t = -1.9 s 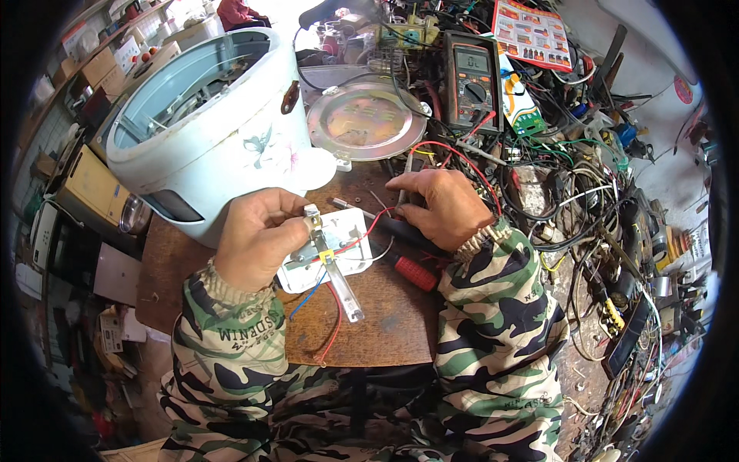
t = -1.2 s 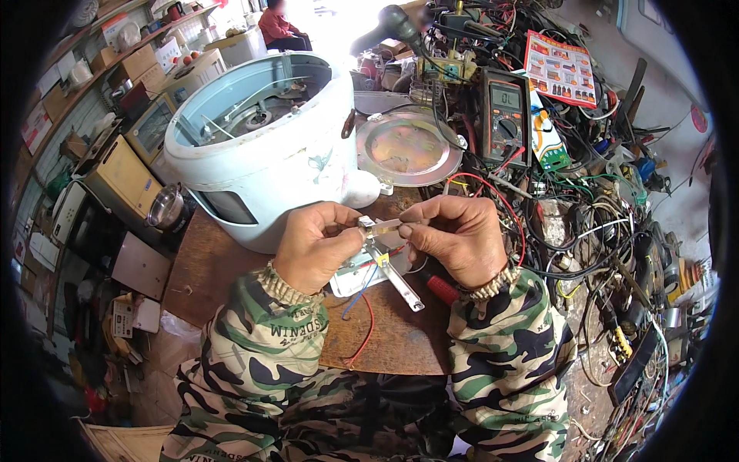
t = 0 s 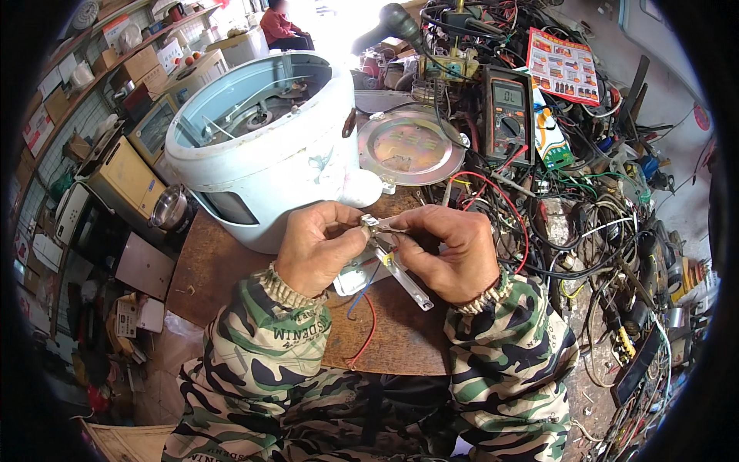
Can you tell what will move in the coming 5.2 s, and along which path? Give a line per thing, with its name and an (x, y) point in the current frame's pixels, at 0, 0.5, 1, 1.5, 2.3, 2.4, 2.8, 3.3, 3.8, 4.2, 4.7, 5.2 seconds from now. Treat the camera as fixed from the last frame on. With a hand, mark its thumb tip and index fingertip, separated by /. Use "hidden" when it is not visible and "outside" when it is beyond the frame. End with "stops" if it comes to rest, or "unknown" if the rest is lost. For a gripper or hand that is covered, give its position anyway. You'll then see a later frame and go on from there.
white switch panel with metal lever: (381, 256) (379, 255) (384, 253) (389, 253) (380, 257) (380, 259) (377, 257) (382, 259) (367, 250) (374, 246) (365, 246) (385, 240)
left hand: (362, 232)/(364, 222) (363, 234)/(365, 222) (370, 232)/(370, 222) (370, 231)/(371, 223) (367, 236)/(366, 222) (367, 236)/(366, 223) (361, 236)/(363, 222) (366, 237)/(364, 223) (345, 228)/(353, 216) (348, 224)/(353, 212) (349, 221)/(352, 211) (356, 216)/(360, 201)
right hand: (400, 238)/(400, 228) (396, 251)/(388, 234) (404, 243)/(395, 229) (409, 247)/(396, 230) (402, 254)/(385, 239) (400, 254)/(385, 239) (409, 239)/(403, 223) (391, 247)/(388, 235) (456, 209)/(454, 198) (415, 263)/(414, 243) (425, 237)/(424, 226) (404, 332)/(382, 315)

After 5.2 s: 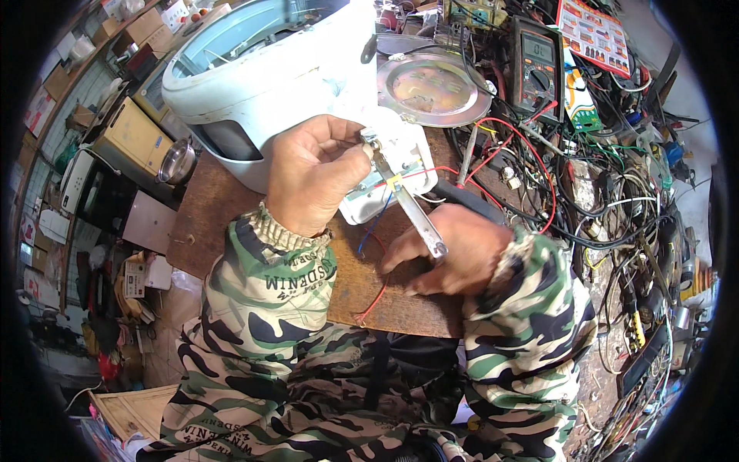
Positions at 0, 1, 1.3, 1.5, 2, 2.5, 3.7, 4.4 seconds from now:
white switch panel with metal lever: (389, 179) (378, 192) (382, 196) (384, 198) (385, 202) (387, 209) (365, 162) (368, 157)
short red wire with terminals: (385, 277) (467, 183) (454, 201) (451, 196) (442, 175) (434, 163) (430, 96) (421, 97)
left hand: (356, 152)/(360, 137) (355, 167)/(358, 153) (361, 173)/(362, 156) (363, 174)/(365, 158) (365, 180)/(367, 166) (371, 186)/(374, 171) (331, 143)/(330, 125) (335, 144)/(333, 125)
right hand: (409, 286)/(386, 266) (453, 171)/(448, 166) (426, 184)/(421, 186) (426, 186)/(419, 186) (422, 182)/(415, 174) (427, 172)/(421, 161) (448, 208)/(445, 195) (419, 154)/(406, 146)

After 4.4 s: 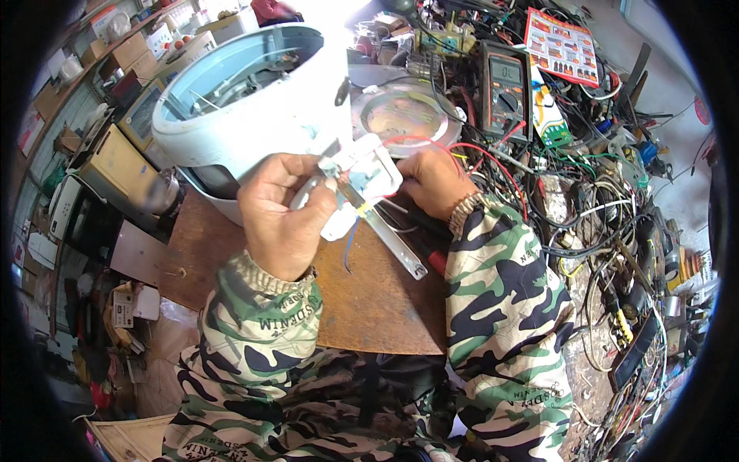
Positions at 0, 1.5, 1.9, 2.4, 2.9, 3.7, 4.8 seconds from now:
white switch panel with metal lever: (357, 193) (355, 199) (353, 194) (347, 194) (354, 202) (374, 218) (378, 230)
short red wire with terminals: (404, 137) (399, 146) (402, 135) (396, 143) (407, 156) (408, 190) (415, 200)
left hand: (326, 182)/(325, 163) (332, 183)/(333, 172) (323, 180)/(320, 164) (327, 184)/(325, 167) (334, 187)/(334, 172) (359, 201)/(356, 189) (362, 210)/(361, 196)
right hand: (403, 185)/(391, 178) (419, 201)/(418, 196) (375, 256)/(366, 247) (358, 247)/(362, 242) (430, 283)/(423, 274) (373, 196)/(378, 186) (385, 206)/(386, 195)

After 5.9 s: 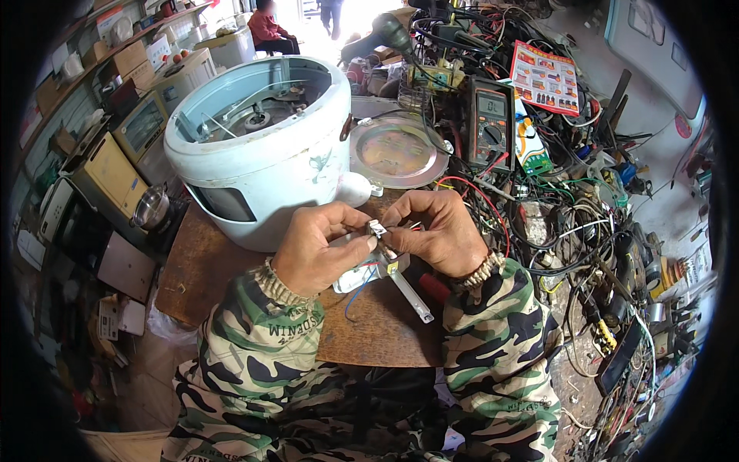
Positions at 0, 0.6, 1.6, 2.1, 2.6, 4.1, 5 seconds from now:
white switch panel with metal lever: (383, 261) (385, 264) (378, 267) (382, 261) (385, 252) (380, 232) (361, 243)
short red wire with terminals: (416, 226) (418, 228) (417, 234) (419, 228) hidden hidden (413, 257)
left hand: (370, 242)/(369, 230) (372, 246)/(374, 232) (367, 246)/(369, 233) (369, 244)/(368, 229) (372, 241)/(366, 224) (366, 240)/(367, 225) (348, 235)/(348, 218)
right hand: (387, 238)/(387, 230) (389, 242)/(389, 234) (389, 247)/(388, 236) (390, 243)/(386, 225) (392, 236)/(382, 221) (384, 239)/(386, 225) (410, 224)/(401, 218)

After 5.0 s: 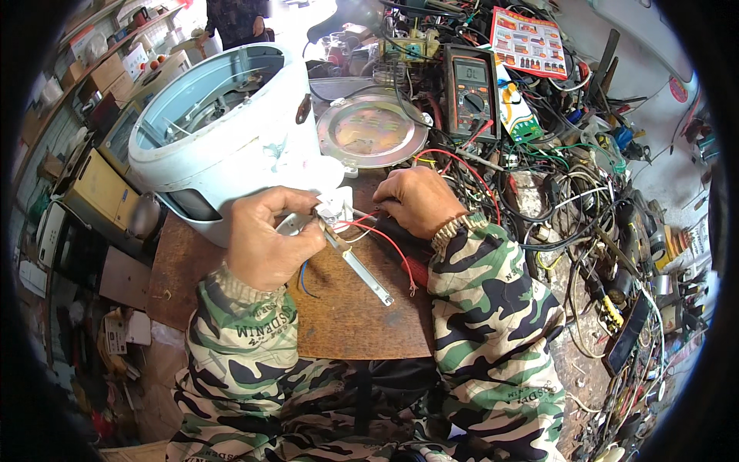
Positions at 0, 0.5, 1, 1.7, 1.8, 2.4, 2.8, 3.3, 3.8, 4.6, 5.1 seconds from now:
short red wire with terminals: (390, 240) (381, 234) hidden hidden hidden hidden hidden hidden (347, 265) (366, 253) (367, 233)
left hand: (318, 224)/(316, 206) (308, 223)/(311, 211) (324, 218)/(325, 206) (332, 221)/(327, 208) (334, 220)/(327, 209) (335, 220)/(328, 208) (333, 220)/(327, 206) (332, 220)/(326, 207) (326, 220)/(327, 207) stops
right hand: (389, 204)/(379, 199) (369, 204)/(370, 202) (353, 215)/(351, 212) (350, 219)/(352, 215) (350, 219)/(352, 216) (353, 217)/(352, 213) (352, 219)/(354, 213) (356, 217)/(355, 213) (350, 229)/(344, 221) (354, 236)/(345, 221) (376, 200)/(377, 192)

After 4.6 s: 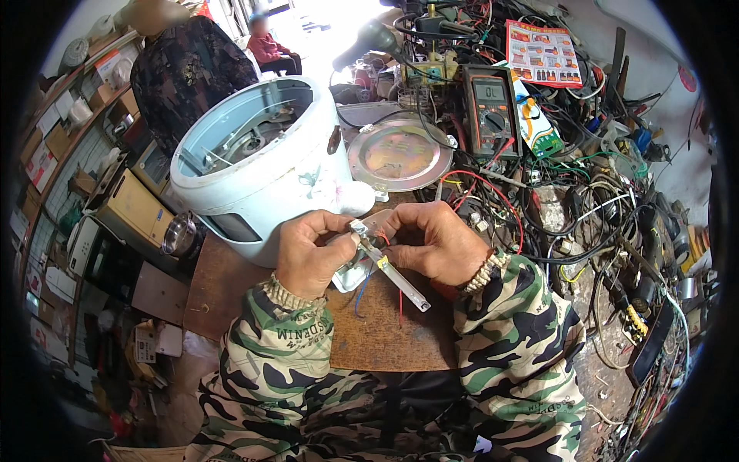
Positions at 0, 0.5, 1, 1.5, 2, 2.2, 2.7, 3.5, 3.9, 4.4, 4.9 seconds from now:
white switch panel with metal lever: (371, 253) (374, 248) (378, 251) (377, 250) (369, 244) (367, 239) (354, 241) (371, 243) (373, 235) stops
short red wire with terminals: (397, 271) (399, 253) (402, 254) (405, 256) (408, 258) (402, 272) (389, 262) (420, 221) (408, 233) (395, 245) (395, 245)
left hand: (353, 238)/(356, 227) (356, 239)/(357, 226) (363, 243)/(362, 225) (363, 241)/(359, 228) (357, 239)/(351, 217) (354, 237)/(349, 220) (336, 236)/(336, 218) (350, 233)/(353, 219) (360, 233)/(357, 218) stops
right hand: (387, 256)/(378, 242) (406, 222)/(407, 215) (382, 242)/(382, 240) (391, 241)/(386, 236) (432, 242)/(431, 232) (422, 280)/(412, 271) (404, 284)/(400, 278) (441, 236)/(444, 235) (429, 256)/(426, 243) (389, 289)/(391, 278) (380, 289)/(383, 280)

